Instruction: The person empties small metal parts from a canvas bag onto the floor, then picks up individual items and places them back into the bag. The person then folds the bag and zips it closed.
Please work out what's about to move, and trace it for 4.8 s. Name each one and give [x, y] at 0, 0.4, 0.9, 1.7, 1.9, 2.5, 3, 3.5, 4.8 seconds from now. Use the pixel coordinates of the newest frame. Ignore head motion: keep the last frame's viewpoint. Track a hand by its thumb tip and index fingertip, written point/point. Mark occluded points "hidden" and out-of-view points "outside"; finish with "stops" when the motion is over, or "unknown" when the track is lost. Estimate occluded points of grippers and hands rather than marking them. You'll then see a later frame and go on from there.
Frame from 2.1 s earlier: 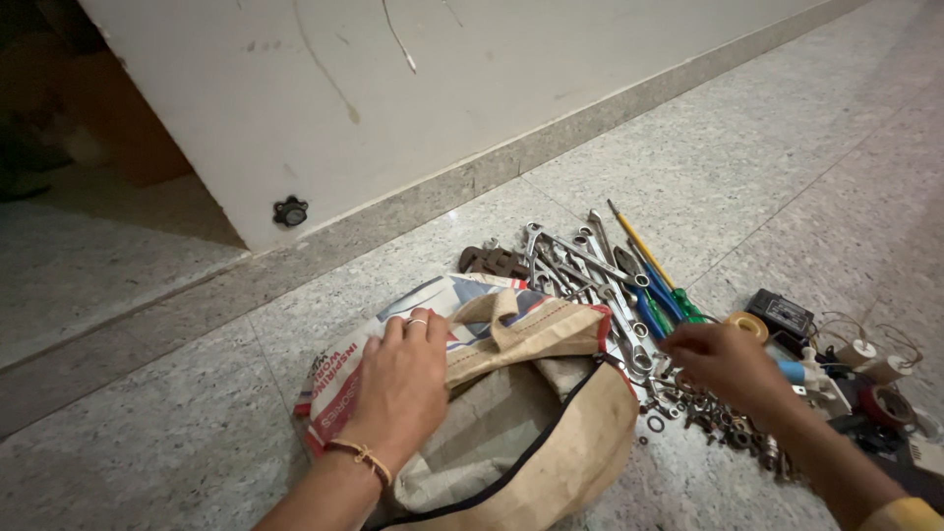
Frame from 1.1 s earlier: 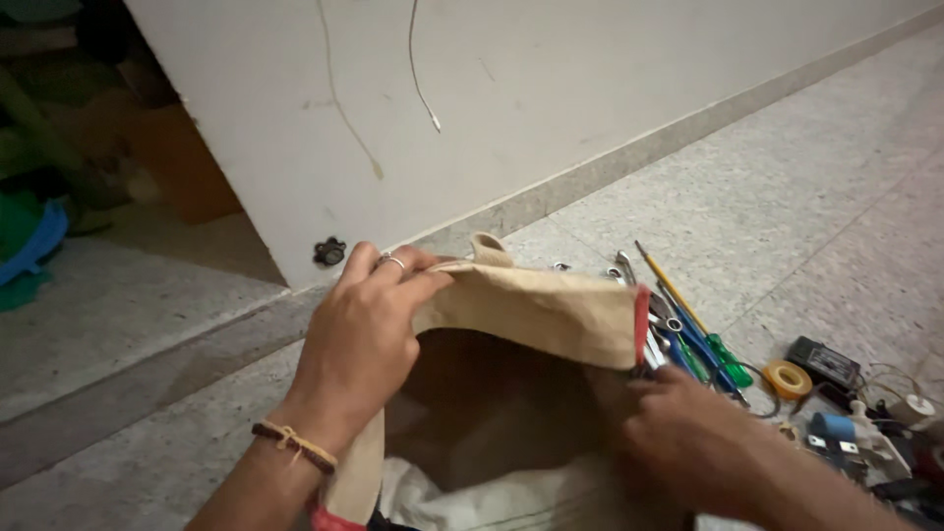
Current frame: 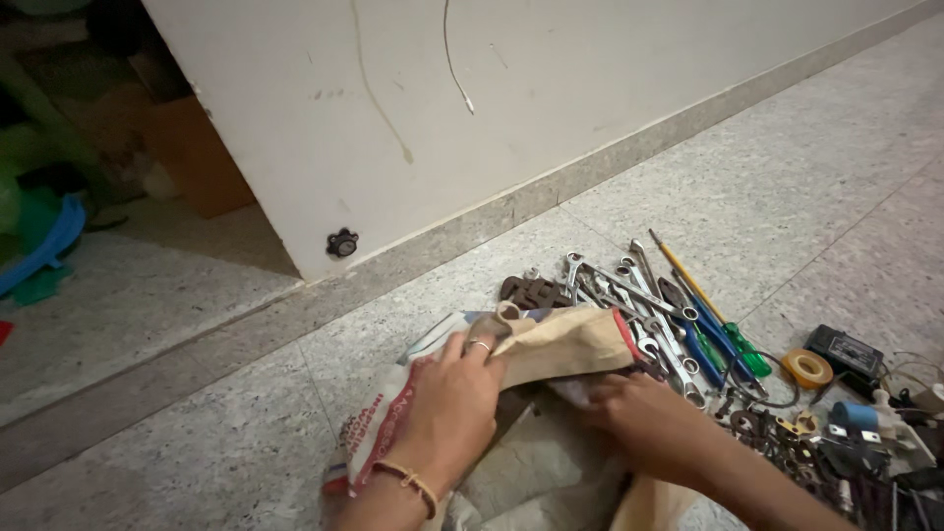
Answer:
printed canvas bag with red trim: [509, 428] [505, 434] [504, 439] [504, 439] [498, 439] [502, 428] [491, 431] [469, 438] [479, 416]
left hand: [480, 392]/[493, 375] [476, 408]/[497, 385] [460, 415]/[491, 385] [456, 419]/[487, 387] [449, 430]/[485, 389] [421, 413]/[473, 374] [396, 370]/[463, 349] [378, 355]/[432, 322] [379, 387]/[440, 337]
right hand: [606, 432]/[589, 421] [561, 429]/[543, 415] [549, 417]/[540, 414] [635, 381]/[634, 372] [687, 394]/[691, 391] [630, 425]/[588, 416] [524, 509]/[490, 476] outside/[422, 499] [496, 516]/[478, 449]

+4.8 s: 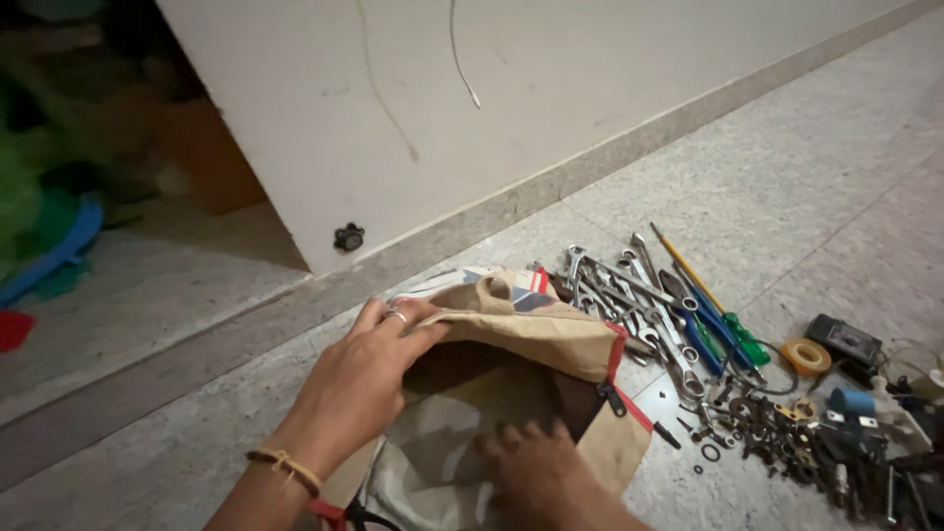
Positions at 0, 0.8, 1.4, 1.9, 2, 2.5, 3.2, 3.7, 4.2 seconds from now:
printed canvas bag with red trim: [479, 406] [477, 351] [473, 313] [445, 300] [445, 303] [399, 334] [408, 329] [419, 316] [412, 325]
left hand: [383, 375]/[441, 328] [440, 317]/[482, 280] [440, 271]/[460, 253] [400, 294]/[432, 267] [397, 316]/[422, 291] [342, 392]/[359, 386] [285, 370]/[266, 361] [313, 340]/[297, 358] [291, 349]/[306, 348]
right hand: [497, 504]/[480, 440] [615, 385]/[574, 306] [643, 260]/[606, 227] [503, 212]/[496, 203] [476, 214]/[461, 205] [436, 268]/[420, 257] [447, 269]/[431, 251] [449, 257]/[425, 249] [423, 254]/[407, 252]

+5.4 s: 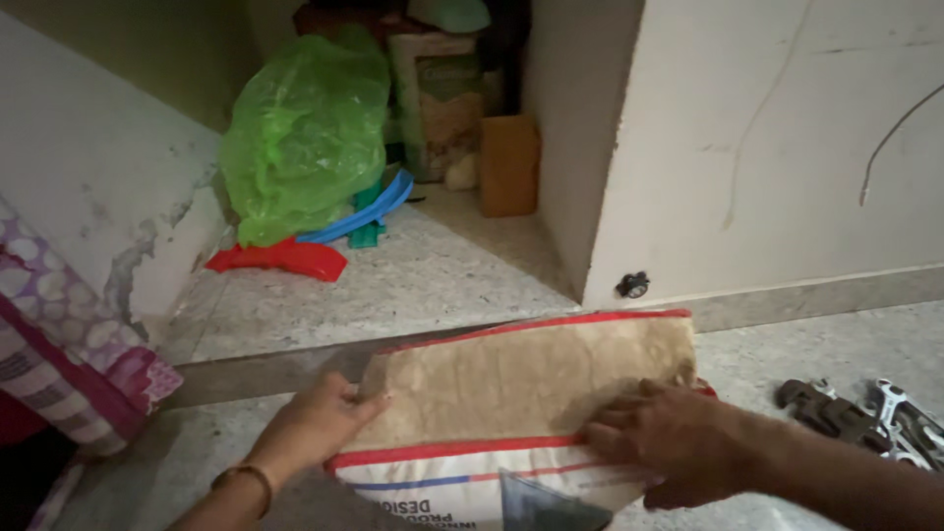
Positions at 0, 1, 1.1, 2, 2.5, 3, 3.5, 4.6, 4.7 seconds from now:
printed canvas bag with red trim: [524, 428] [522, 339] [511, 325] [478, 383] [474, 401] [459, 394] [486, 413] [521, 409] [523, 408]
left hand: [387, 401]/[351, 403] [326, 254]/[315, 276] [314, 221]/[296, 235] [463, 407]/[446, 336] [470, 446]/[441, 414] [383, 425]/[364, 370] [338, 396]/[330, 383] [352, 391]/[354, 372] [354, 399]/[345, 378]
right hand: [643, 496]/[584, 442] [719, 221]/[719, 220] [707, 213]/[712, 213] [614, 289]/[623, 261] [498, 423]/[473, 365] [509, 421]/[483, 364] [544, 364]/[547, 279] [506, 450]/[502, 386] [504, 464]/[486, 412]

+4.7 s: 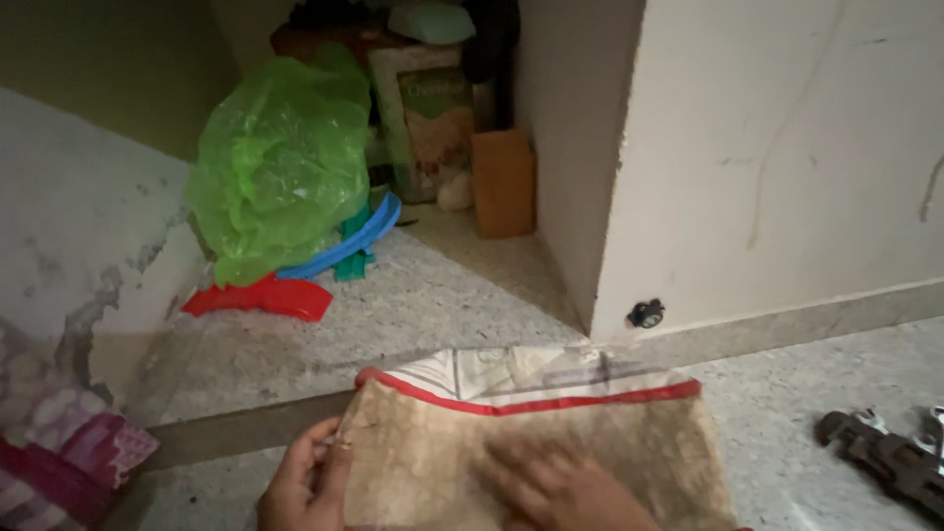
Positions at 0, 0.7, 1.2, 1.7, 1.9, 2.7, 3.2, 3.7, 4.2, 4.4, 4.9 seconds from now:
printed canvas bag with red trim: [531, 450] [542, 473] [526, 430] [548, 449] [528, 457] [519, 474] [540, 504] [557, 496] [563, 488] [540, 493] [524, 500]
left hand: [353, 451]/[343, 428] [378, 462]/[388, 456] [315, 415]/[312, 382] [394, 429]/[342, 363] outside/[491, 459] outside/[519, 506] [474, 530]/[472, 473] [374, 511]/[404, 519] [410, 471]/[437, 475] [435, 472]/[447, 471] [369, 465]/[376, 458]
right hand: [515, 516]/[492, 460] [694, 433]/[705, 408] [717, 310]/[716, 297] [694, 324]/[698, 322] [662, 347]/[673, 342] [546, 507]/[521, 421] outside/[552, 488] [701, 427]/[703, 386] [699, 384]/[664, 404] [626, 412]/[612, 421] [635, 396]/[638, 361]

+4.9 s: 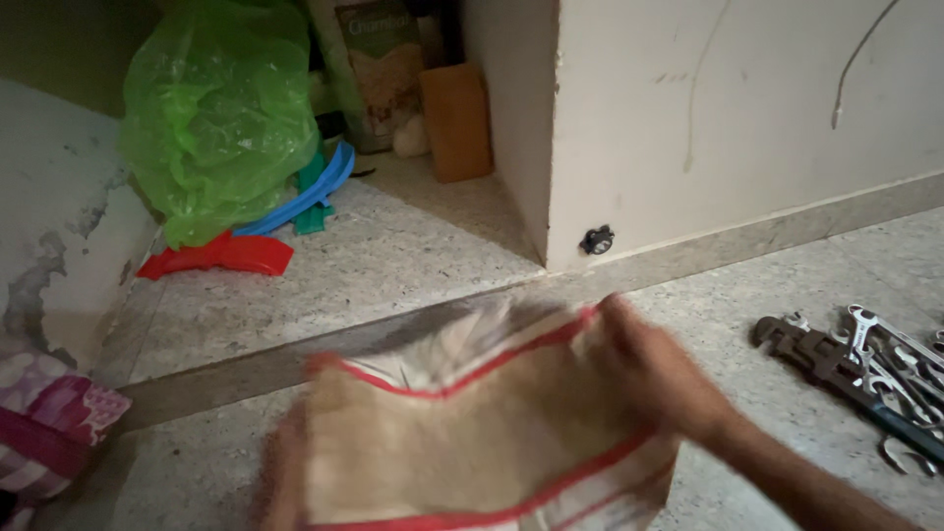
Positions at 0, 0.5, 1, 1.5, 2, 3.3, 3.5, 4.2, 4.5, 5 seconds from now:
printed canvas bag with red trim: [487, 428] [431, 403] [433, 416] [439, 426] [442, 421] [458, 434] [458, 432] [375, 353] [395, 387] [413, 400]
left hand: [335, 404]/[343, 398] [298, 419]/[312, 411] [282, 415]/[296, 406] [256, 406]/[270, 409] [467, 511]/[488, 461] [401, 421]/[385, 392] [364, 422]/[312, 410] [202, 317]/[196, 329] [261, 389]/[221, 386] [354, 332]/[317, 302]
right hand: [594, 324]/[599, 292] [639, 225]/[635, 190] [501, 429]/[481, 369] [502, 498]/[479, 438] [511, 495]/[490, 441] [582, 333]/[584, 328] [564, 342]/[577, 350] [610, 233]/[591, 249] [554, 321]/[574, 351] [535, 265]/[554, 241]

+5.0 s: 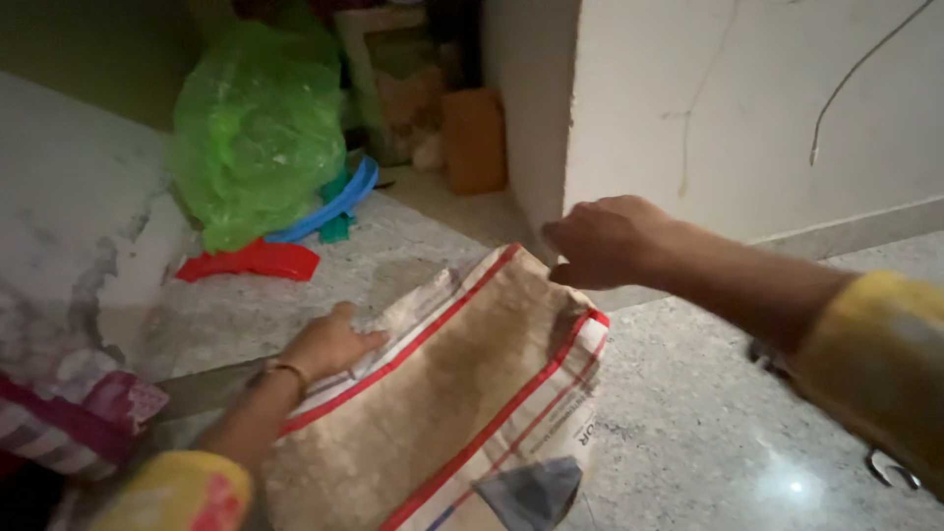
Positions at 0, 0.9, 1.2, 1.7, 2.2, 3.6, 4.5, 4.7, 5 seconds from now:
printed canvas bag with red trim: [435, 406] [500, 396] [477, 391] [485, 424] [527, 465] [536, 507] [526, 513] [528, 508] [519, 507]
left hand: [383, 339]/[349, 311] [423, 334]/[412, 336] [454, 400]/[457, 356] [396, 397]/[376, 357] [489, 484]/[500, 472] [477, 448]/[467, 396] [387, 467]/[392, 446] [384, 466]/[398, 444] [384, 475]/[400, 464]
right hand: [555, 279]/[573, 258] [508, 305]/[513, 293] [550, 361]/[531, 318] [567, 386]/[553, 356] [548, 368]/[517, 333] [561, 432]/[516, 373] [588, 422]/[598, 398] [592, 438]/[574, 424] [613, 446]/[596, 427]

